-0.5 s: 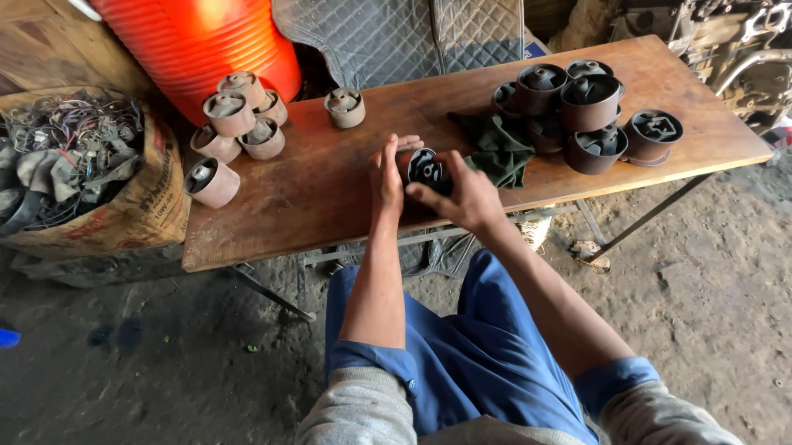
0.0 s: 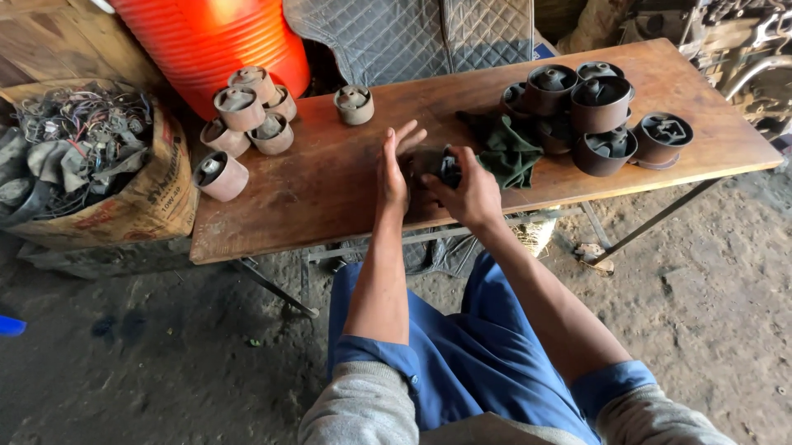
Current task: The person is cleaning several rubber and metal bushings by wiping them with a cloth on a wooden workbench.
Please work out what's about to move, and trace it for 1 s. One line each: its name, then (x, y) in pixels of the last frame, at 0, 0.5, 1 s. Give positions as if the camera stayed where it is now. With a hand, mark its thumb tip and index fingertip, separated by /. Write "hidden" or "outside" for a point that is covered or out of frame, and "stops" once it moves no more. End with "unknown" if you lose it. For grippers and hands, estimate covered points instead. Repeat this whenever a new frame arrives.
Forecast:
dark rubber and metal bushing: (436, 171) (468, 119) (470, 84)
left hand: (388, 132)/(415, 122) (455, 148)/(445, 131) (460, 153)/(448, 139)
right hand: (427, 181)/(449, 152) (455, 141)/(475, 112) (463, 102)/(469, 68)

